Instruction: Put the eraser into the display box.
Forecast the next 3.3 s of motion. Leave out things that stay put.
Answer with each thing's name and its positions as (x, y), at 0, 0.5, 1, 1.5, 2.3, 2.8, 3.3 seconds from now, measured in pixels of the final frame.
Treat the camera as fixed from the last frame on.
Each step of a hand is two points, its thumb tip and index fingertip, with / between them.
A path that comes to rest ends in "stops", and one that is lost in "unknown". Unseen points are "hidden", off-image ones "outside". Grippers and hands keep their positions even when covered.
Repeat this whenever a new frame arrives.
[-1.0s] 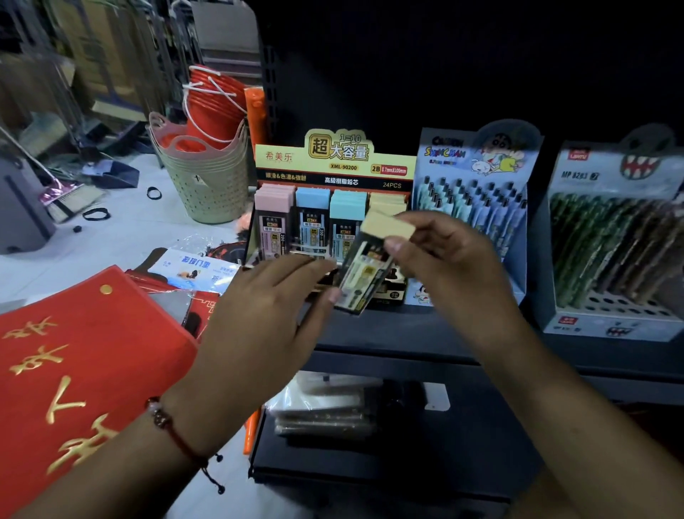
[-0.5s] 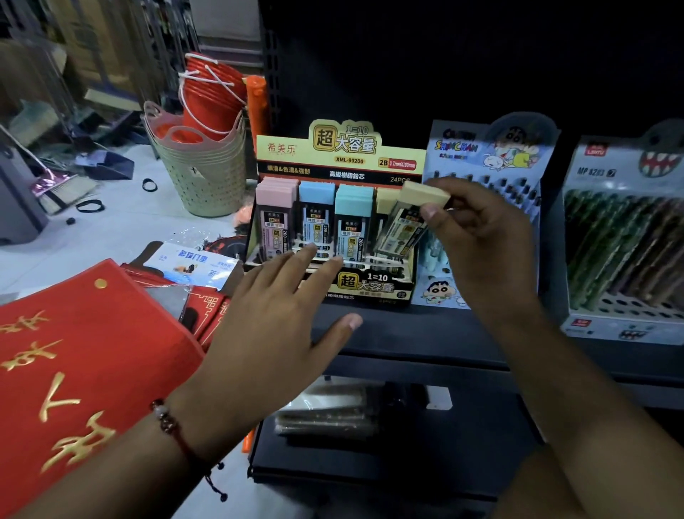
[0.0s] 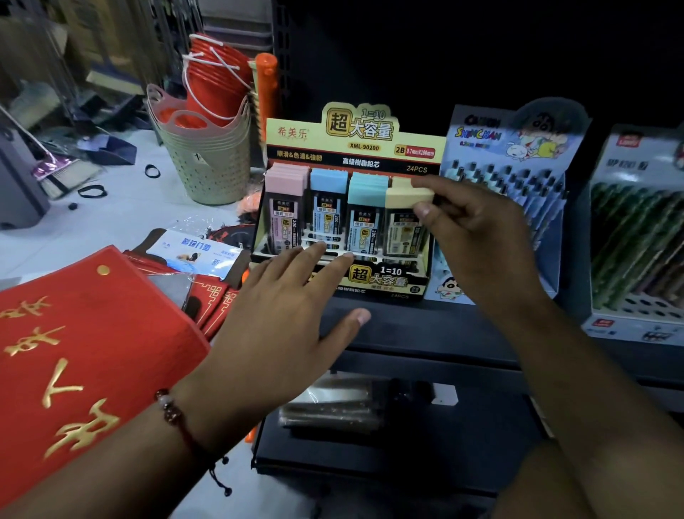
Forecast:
white display box of green and brown pencils: (636, 241) (636, 241) (636, 241) (636, 241) (636, 241) (645, 232) (611, 215)
left hand: (360, 311)/(346, 254) (360, 315)/(349, 258) (348, 314)/(335, 248) (369, 305)/(359, 249) (454, 302)/(456, 244) (484, 303)/(474, 245) (478, 303)/(469, 246)
right hand: (421, 203)/(414, 174) (427, 216)/(419, 190) (415, 268)/(417, 251) (446, 292)/(461, 254) (569, 311)/(630, 257) (600, 299)/(613, 289) (564, 272)/(579, 268)

